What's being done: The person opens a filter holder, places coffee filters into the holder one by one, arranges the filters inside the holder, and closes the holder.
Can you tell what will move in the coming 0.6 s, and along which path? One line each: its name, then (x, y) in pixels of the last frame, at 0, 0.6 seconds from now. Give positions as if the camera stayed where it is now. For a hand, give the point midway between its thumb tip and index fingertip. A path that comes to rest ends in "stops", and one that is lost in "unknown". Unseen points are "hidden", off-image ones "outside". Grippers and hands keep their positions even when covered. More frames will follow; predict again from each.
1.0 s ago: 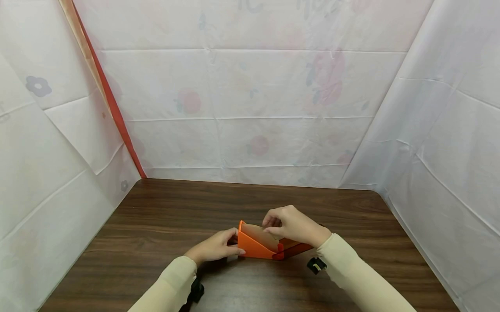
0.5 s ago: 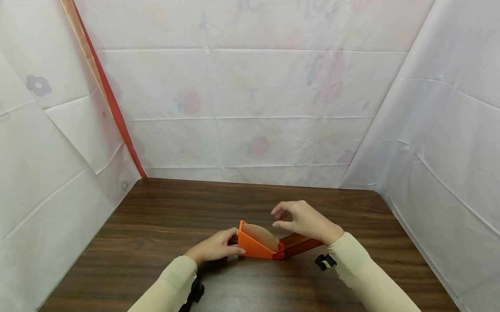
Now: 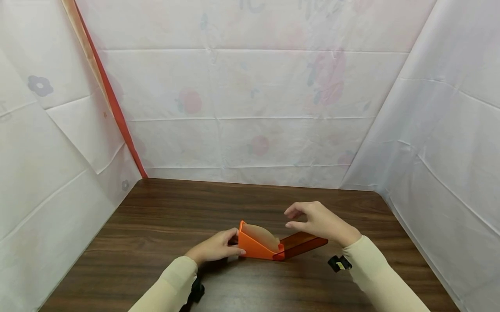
right hand: (279, 223) (297, 228)

